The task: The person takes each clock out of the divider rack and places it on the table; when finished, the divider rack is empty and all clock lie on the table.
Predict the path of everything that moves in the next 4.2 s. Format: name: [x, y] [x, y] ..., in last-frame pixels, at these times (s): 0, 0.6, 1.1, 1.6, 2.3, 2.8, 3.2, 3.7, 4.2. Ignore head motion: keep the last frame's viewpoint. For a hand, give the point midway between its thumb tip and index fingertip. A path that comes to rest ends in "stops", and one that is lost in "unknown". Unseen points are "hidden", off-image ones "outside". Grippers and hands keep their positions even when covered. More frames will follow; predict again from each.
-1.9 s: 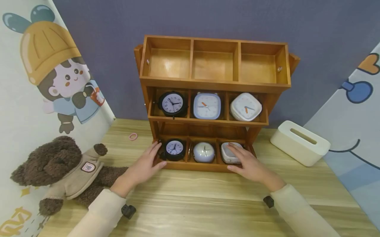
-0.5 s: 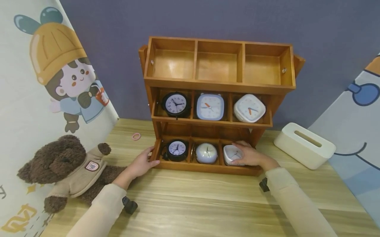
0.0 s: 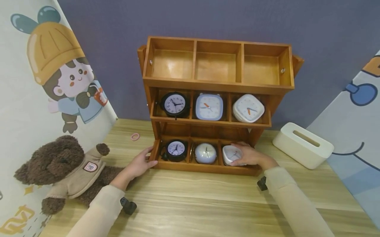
small white square clock: [233, 155] [233, 155] [234, 155] [244, 153] [279, 153] [275, 155] stops
right hand: [234, 155] [234, 155] [236, 155] [246, 151] [283, 152] [278, 154] [275, 153] [275, 150] [268, 150]

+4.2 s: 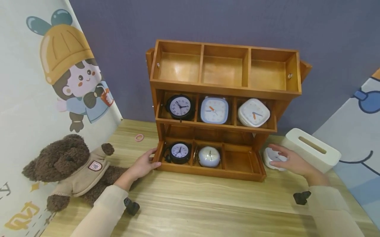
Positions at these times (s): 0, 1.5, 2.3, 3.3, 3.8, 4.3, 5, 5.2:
round silver alarm clock: [209, 157] [208, 156] [208, 157] [214, 155] [235, 160] [270, 165] [287, 179] [287, 181]
right hand: [273, 155] [209, 154] [209, 156] [214, 153] [235, 158] [271, 163] [291, 177] [290, 179]

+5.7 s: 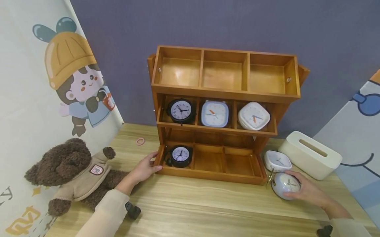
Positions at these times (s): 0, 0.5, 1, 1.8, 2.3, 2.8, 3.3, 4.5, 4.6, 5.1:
black twin-bell alarm clock: [180, 155] [180, 155] [180, 155] [180, 155] [181, 155] [179, 155] [178, 155] [195, 154] [200, 156] [236, 169]
right hand: [288, 184] [289, 183] [270, 169] [204, 159] [183, 154] [179, 154] [179, 155] [194, 152] [200, 153] [235, 168]

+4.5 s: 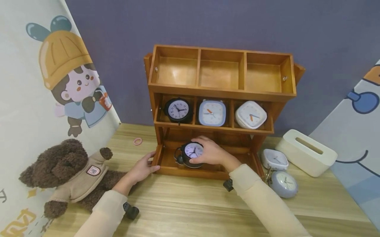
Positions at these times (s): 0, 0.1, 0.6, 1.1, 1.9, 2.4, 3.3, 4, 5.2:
black twin-bell alarm clock: [192, 153] [198, 155] [233, 168] [257, 182] [275, 201] stops
right hand: [192, 152] [198, 153] [233, 167] [257, 183] [274, 204] [272, 205] [266, 156] [255, 119] [250, 107]

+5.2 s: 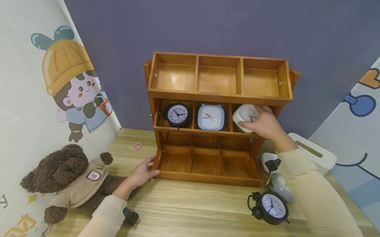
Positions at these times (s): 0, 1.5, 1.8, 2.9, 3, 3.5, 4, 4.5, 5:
white square clock with orange and blue hands: [246, 118] [247, 152] [241, 174] [236, 200] stops
right hand: [248, 111] [247, 152] [239, 174] [232, 202] [233, 203] [233, 202] [227, 153] [221, 121] [217, 118]

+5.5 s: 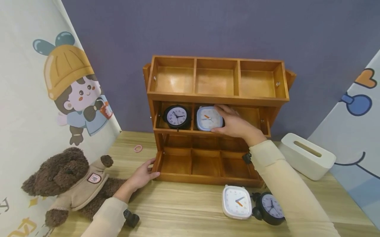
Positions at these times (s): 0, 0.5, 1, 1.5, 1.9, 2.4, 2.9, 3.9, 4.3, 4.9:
light blue square clock: [210, 118] [209, 118] [209, 118] [209, 117] [212, 117] [211, 122] [210, 145] [203, 198] stops
right hand: [215, 118] [213, 117] [212, 117] [213, 117] [215, 116] [215, 121] [212, 145] [204, 199] [205, 200] [207, 200]

